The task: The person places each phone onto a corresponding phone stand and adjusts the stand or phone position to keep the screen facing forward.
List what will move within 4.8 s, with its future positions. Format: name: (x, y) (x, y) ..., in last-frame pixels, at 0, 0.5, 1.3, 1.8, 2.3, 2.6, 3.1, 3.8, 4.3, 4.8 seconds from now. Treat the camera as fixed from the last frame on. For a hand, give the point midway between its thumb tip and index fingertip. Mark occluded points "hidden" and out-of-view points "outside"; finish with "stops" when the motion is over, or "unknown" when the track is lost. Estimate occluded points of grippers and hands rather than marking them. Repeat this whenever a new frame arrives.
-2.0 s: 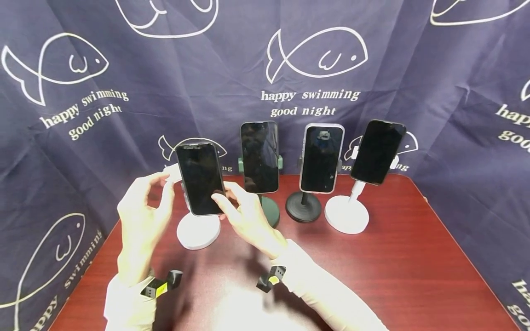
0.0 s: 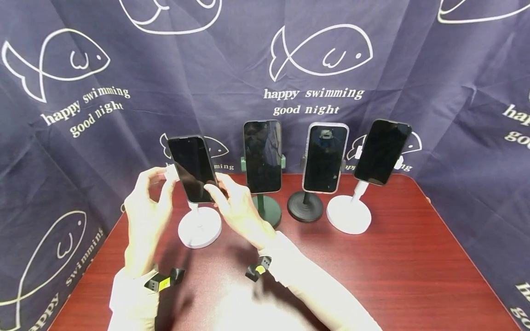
black smartphone: (194, 169) (190, 169) (186, 170) (186, 171) (187, 171) (189, 172) (190, 172) (191, 173) (189, 177) (189, 179)
left hand: (172, 174) (171, 175) (176, 172) (183, 176) (181, 176) (178, 169) (182, 169) (189, 173) (186, 176) (185, 177)
right hand: (212, 185) (208, 183) (205, 183) (205, 176) (203, 175) (204, 175) (207, 174) (208, 175) stops

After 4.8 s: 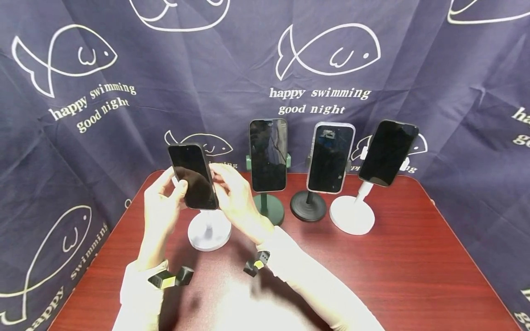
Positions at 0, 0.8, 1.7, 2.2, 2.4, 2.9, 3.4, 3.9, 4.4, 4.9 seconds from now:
right hand: (214, 176) (214, 175) (221, 180) (224, 181) (226, 180) (220, 185) (218, 183) (223, 183) (228, 184) (223, 181)

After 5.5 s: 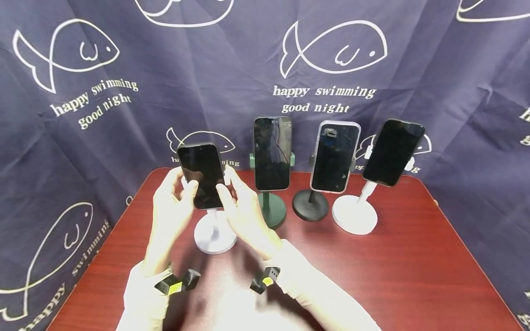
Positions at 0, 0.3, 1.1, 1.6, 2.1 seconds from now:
black smartphone: (203, 176) (203, 176) (206, 174) (212, 173) (213, 171)
left hand: (198, 177) (199, 177) (201, 175) (206, 171) (208, 171)

